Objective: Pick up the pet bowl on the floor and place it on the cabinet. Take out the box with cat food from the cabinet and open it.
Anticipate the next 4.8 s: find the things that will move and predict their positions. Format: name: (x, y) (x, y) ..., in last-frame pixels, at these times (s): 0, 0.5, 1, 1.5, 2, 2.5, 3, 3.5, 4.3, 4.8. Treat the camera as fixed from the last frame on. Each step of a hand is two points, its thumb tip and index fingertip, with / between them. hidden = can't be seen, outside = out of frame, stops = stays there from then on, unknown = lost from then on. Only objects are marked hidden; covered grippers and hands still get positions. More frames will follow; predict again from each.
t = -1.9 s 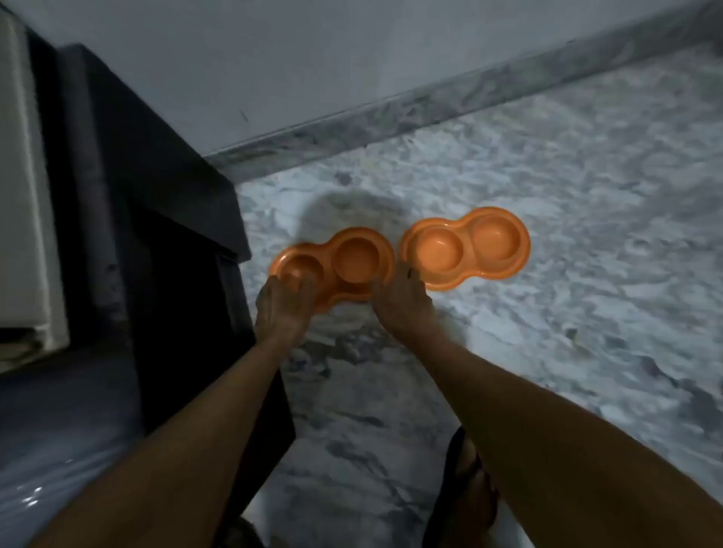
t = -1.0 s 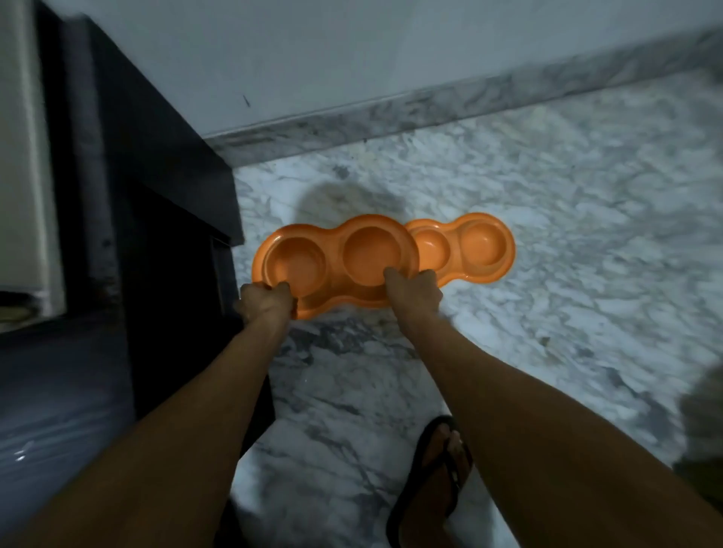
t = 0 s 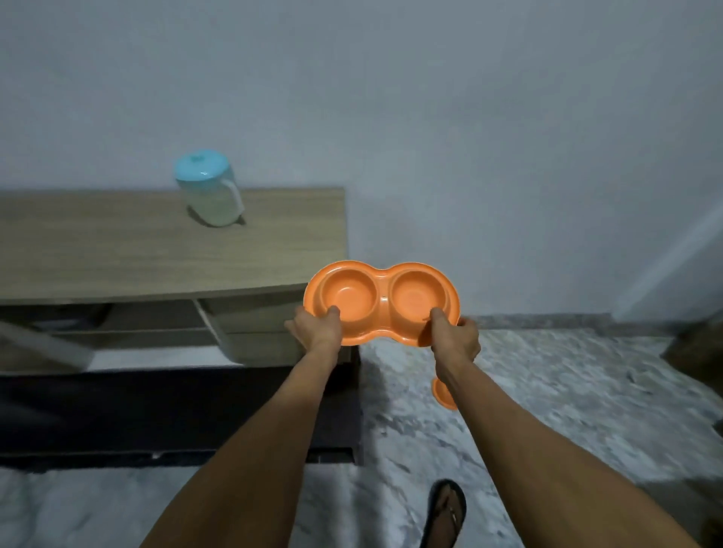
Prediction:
orange double pet bowl: (382, 303) (183, 274) (91, 237) (112, 232) (116, 237) stops
clear plastic food box: (66, 320) (66, 320) (66, 320) (66, 320) (66, 320) (66, 320) (66, 320) (68, 324) (34, 352) outside
clear box lid with sticker: (66, 311) (66, 311) (66, 311) (66, 311) (66, 311) (66, 311) (66, 311) (65, 306) (34, 336) outside
left hand: (333, 307)/(311, 309) (115, 288)/(95, 296) (28, 241)/(11, 257) (67, 230)/(64, 248) (69, 230)/(62, 251) outside outside (33, 318)/(43, 319) (5, 347)/(11, 341) outside
right hand: (436, 307)/(446, 320) (239, 264)/(263, 274) (136, 228)/(162, 241) (142, 222)/(169, 237) (143, 230)/(167, 247) (86, 260)/(116, 267) (60, 339)/(71, 344) (83, 315)/(97, 313) (57, 349)/(45, 351) outside

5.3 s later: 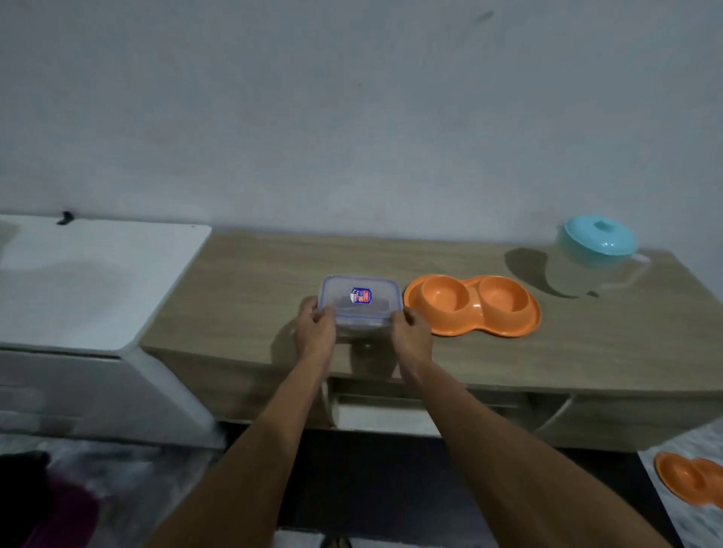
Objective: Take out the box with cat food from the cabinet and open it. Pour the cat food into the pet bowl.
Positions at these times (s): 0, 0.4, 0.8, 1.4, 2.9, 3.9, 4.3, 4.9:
clear plastic food box: (361, 315) (350, 298) (352, 303) (352, 304) (353, 302) (353, 297) stops
clear box lid with sticker: (360, 297) (350, 280) (352, 285) (352, 286) (354, 282) (365, 243) (363, 254) (363, 253)
left hand: (333, 311)/(335, 303) (324, 291)/(318, 285) (309, 253)/(309, 271) (313, 254)/(313, 275) (311, 264)/(304, 288) (334, 239)/(335, 232) (347, 258)/(338, 248) (342, 257)/(340, 258)
right hand: (394, 312)/(388, 312) (380, 292)/(376, 291) (392, 262)/(392, 278) (388, 261)/(388, 281) (355, 249)/(371, 253) (393, 238)/(400, 236) (390, 251)/(400, 254) (382, 282)/(386, 291)

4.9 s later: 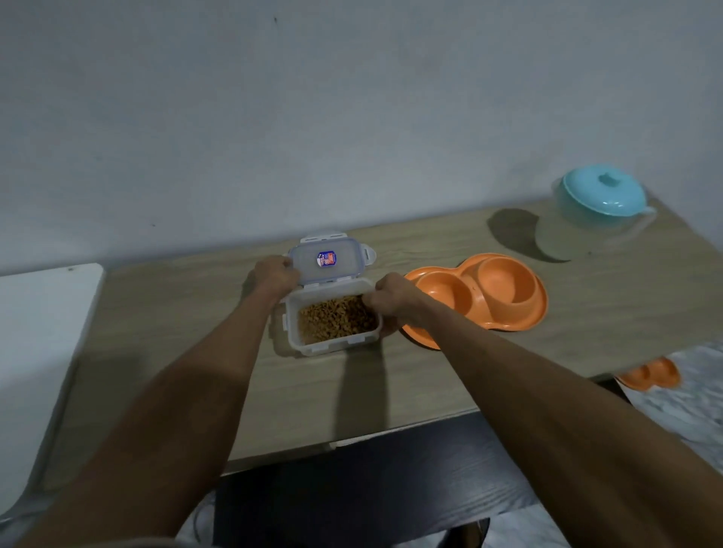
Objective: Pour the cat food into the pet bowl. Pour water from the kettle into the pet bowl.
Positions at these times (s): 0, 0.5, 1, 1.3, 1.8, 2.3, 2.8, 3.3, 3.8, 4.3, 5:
clear plastic food box: (332, 318) (457, 259) (506, 268) (495, 265) (489, 262) (490, 267) (504, 263) (458, 228) (419, 241) stops
left hand: (302, 274)/(298, 272) (384, 294)/(362, 280) (436, 344)/(404, 315) (431, 343)/(406, 328) (433, 343)/(407, 327) (431, 342)/(409, 330) (434, 345)/(409, 333) (451, 340)/(407, 320) (446, 344)/(407, 316) (453, 341)/(403, 301) (531, 305)/(472, 263)
right hand: (365, 302)/(371, 310) (488, 250)/(498, 259) (518, 250)/(542, 264) (503, 254)/(533, 258) (494, 258)/(524, 255) (496, 262)/(528, 259) (525, 250)/(547, 257) (484, 210)/(488, 214) (445, 218)/(445, 228) (475, 205)/(477, 220) (664, 176)/(642, 200)

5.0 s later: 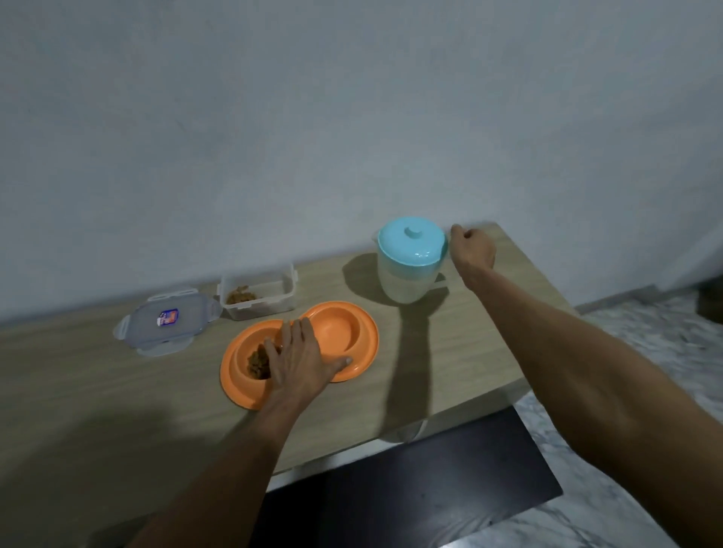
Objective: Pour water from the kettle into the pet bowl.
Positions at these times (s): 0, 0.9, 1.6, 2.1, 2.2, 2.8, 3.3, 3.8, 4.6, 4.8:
clear pitcher with blue lid: (410, 259) (404, 272) (396, 286) stops
right hand: (460, 226)/(454, 246) (434, 244)/(439, 257) (423, 243)/(430, 261) (425, 245)/(436, 264) (426, 246)/(436, 263) (426, 242)/(435, 260) (429, 243)/(438, 259) (428, 242)/(440, 258) (424, 237)/(433, 255) (423, 236)/(432, 254)

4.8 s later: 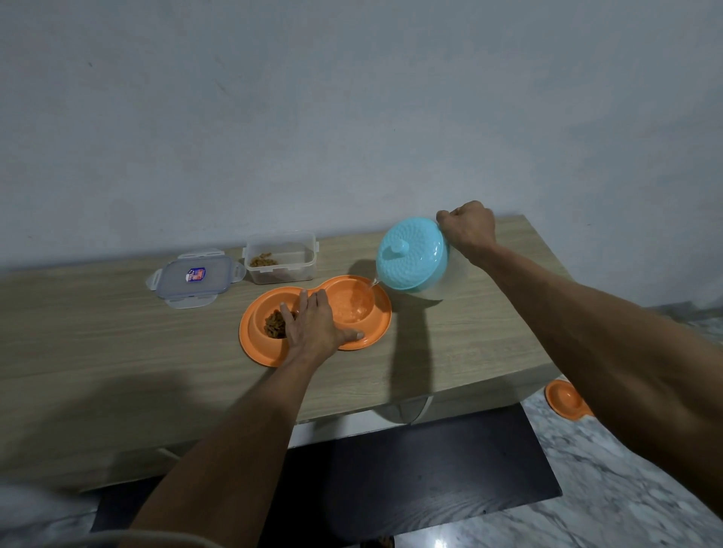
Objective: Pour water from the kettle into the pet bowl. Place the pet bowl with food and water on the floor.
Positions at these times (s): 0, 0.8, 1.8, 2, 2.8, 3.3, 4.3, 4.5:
orange double pet bowl: (316, 319) (316, 319) (316, 319) (317, 320) (427, 341) (683, 395) (659, 358) (605, 372)
clear pitcher with blue lid: (417, 260) (415, 252) (413, 243) stops
left hand: (363, 332)/(319, 288) (364, 333)/(319, 288) (283, 303)/(244, 305) (273, 320)/(251, 340) (377, 335)/(360, 339) (625, 376)/(579, 373) (625, 360)/(618, 363) (577, 376)/(573, 381)
right hand: (446, 216)/(453, 234) (444, 225)/(457, 227) (425, 273)/(430, 290) (368, 292)/(392, 297) (497, 343)/(525, 347) outside (713, 360)/outside (644, 372)/(654, 368)

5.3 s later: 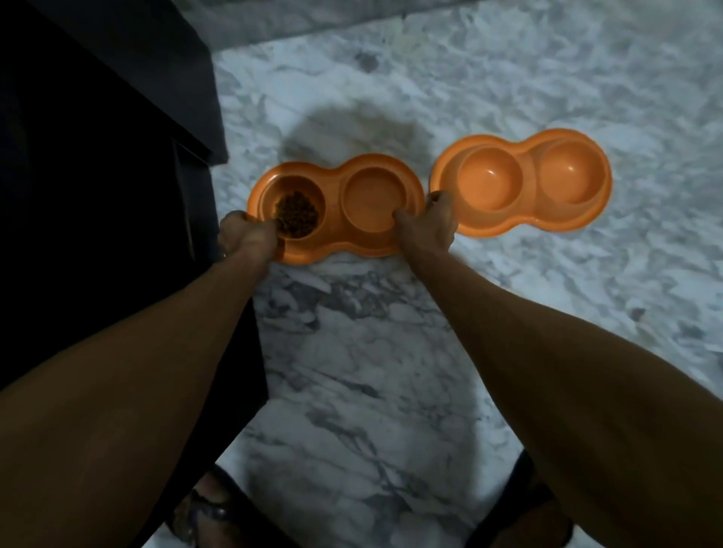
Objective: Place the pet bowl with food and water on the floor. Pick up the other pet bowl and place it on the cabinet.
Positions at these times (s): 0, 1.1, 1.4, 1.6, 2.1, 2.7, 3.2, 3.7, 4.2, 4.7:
orange double pet bowl: (521, 183) (540, 179) (594, 150) outside hidden hidden hidden hidden hidden hidden
left hand: (273, 220)/(260, 221) (481, 199)/(429, 196) (502, 179)/(445, 183) (580, 49)/(473, 81) unknown
right hand: (399, 209)/(430, 197) (593, 190)/(617, 192) (655, 166)/(673, 174) outside unknown

